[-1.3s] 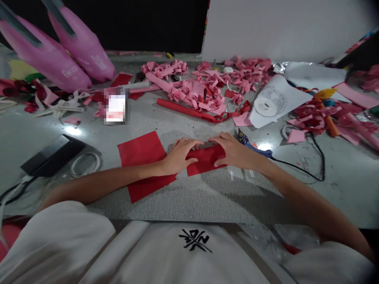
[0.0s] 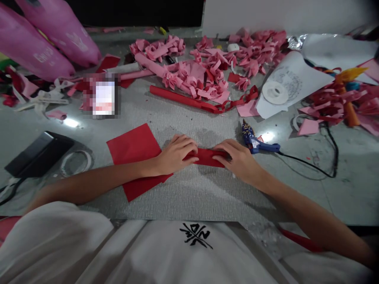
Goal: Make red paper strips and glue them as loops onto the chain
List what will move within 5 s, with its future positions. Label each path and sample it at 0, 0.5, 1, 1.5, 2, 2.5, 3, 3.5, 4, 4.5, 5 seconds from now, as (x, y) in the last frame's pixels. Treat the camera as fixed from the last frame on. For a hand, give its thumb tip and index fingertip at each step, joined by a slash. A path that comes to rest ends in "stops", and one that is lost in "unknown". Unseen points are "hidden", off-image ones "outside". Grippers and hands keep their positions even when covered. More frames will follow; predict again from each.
left hand: (199, 158)/(195, 155) (196, 156)/(205, 152) (189, 159)/(210, 157) (187, 161)/(210, 156) (189, 159)/(210, 155) (189, 158)/(211, 154) (189, 158)/(210, 154) (195, 157)/(206, 153) (196, 157)/(205, 151) (195, 154)/(204, 147) (198, 154)/(199, 136)
right hand: (215, 155)/(213, 153) (217, 154)/(208, 148) (220, 155)/(207, 144) (220, 156)/(205, 145) (219, 153)/(207, 144) (220, 154)/(212, 153) (217, 153)/(214, 153) (221, 145)/(219, 148) (216, 150)/(213, 153) (227, 142)/(227, 145) (215, 152)/(214, 149)

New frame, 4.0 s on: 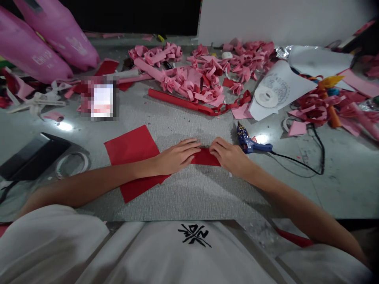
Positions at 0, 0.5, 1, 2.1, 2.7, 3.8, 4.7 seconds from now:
red paper piece: (204, 157) (204, 154) (203, 152) (204, 147) (216, 189) (208, 159) (207, 164)
left hand: (194, 157)/(203, 151) (193, 154)/(201, 148) (196, 155)/(196, 137) (199, 143)/(196, 147) (207, 174)/(204, 167) (198, 148)/(187, 160) (200, 156)/(198, 160)
right hand: (213, 151)/(211, 154) (223, 142)/(223, 145) (212, 153)/(211, 149) (211, 156)/(215, 155) (205, 171)/(221, 180) (229, 145)/(232, 153) (213, 160)/(211, 156)

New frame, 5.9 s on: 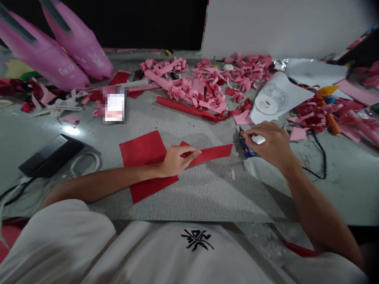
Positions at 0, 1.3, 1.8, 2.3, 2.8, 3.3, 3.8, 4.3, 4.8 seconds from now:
red paper piece: (208, 155) (206, 147) (214, 145) (214, 145) (214, 145) (213, 147) (212, 158) stops
left hand: (201, 153)/(201, 156) (190, 151)/(189, 154) (210, 154)/(209, 163) (233, 169)/(222, 171) (215, 118)/(224, 111) (205, 153)/(201, 152) (202, 162)/(207, 152) (189, 165)/(198, 157) (193, 164)/(192, 155)
right hand: (241, 137)/(239, 140) (210, 195)/(197, 187) (205, 193)/(194, 186) (206, 193)/(195, 186) (209, 186)/(199, 184) (213, 181)/(209, 177) (212, 159)/(205, 150) (220, 156)/(218, 151) (220, 154)/(225, 151)

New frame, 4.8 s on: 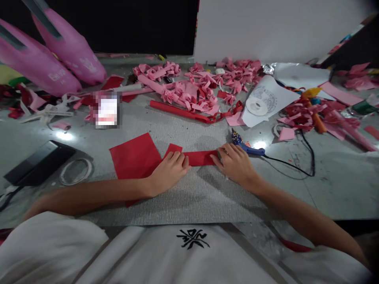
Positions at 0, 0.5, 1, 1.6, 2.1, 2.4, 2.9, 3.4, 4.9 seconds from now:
red paper piece: (200, 159) (203, 163) (206, 161) (200, 167) (200, 164) (200, 161) stops
left hand: (187, 166)/(186, 157) (198, 160)/(190, 164) (195, 159)/(188, 164) (196, 165)/(199, 153) (196, 164)/(199, 150) (197, 164)/(199, 150) (197, 163)/(198, 150) (196, 163)/(199, 150) (196, 168)/(198, 150)
right hand: (214, 155)/(218, 152) (213, 161)/(208, 153) (207, 167)/(204, 161) (205, 173)/(200, 154) (204, 172)/(200, 149) (202, 172)/(199, 151) (203, 172)/(200, 150) stops

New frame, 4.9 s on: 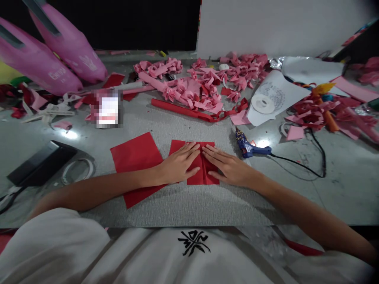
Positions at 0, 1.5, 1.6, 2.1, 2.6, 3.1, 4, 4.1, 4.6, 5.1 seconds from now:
red paper piece: (202, 163) (202, 156) (203, 156) (202, 154) (201, 150) (202, 151) (201, 146) (201, 146) (212, 146) (211, 147)
left hand: (199, 168)/(201, 150) (199, 171)/(202, 155) (199, 171)/(202, 155) (198, 168)/(202, 153) (198, 165)/(202, 155) (197, 165)/(202, 155) (197, 165)/(200, 160) (196, 165)/(199, 160) (196, 164)/(199, 159) (195, 160)/(198, 158)
right hand: (209, 173)/(202, 152) (210, 172)/(201, 155) (209, 172)/(201, 155) (211, 170)/(204, 155) (212, 170)/(201, 159) (213, 171)/(202, 161) (212, 170)/(200, 161) (212, 170)/(201, 162) (211, 171)/(203, 163) (214, 167)/(206, 157)

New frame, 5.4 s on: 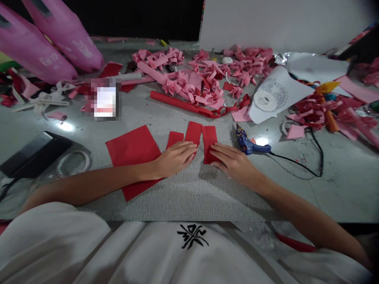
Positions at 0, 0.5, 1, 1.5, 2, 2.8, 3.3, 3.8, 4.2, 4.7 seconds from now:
red paper piece: (210, 144) (206, 159) (204, 169) (200, 175) (198, 181) (200, 181) (199, 179) (197, 180) (198, 182) (199, 171)
left hand: (193, 154)/(200, 151) (192, 142)/(195, 128) (208, 164)/(206, 160) (209, 160)/(205, 161) (207, 159)/(207, 160) (205, 157)/(203, 159) (206, 156)/(205, 157) (205, 160)/(205, 160) (204, 161)/(204, 162) (201, 148)/(203, 148)
right hand: (213, 162)/(208, 152) (227, 159)/(214, 158) (222, 148)/(213, 149) (211, 156)/(211, 162) (207, 159)/(207, 163) (207, 155)/(209, 160) (205, 158)/(207, 163) (203, 161)/(206, 164) (206, 158)/(208, 161) (215, 148)/(216, 153)

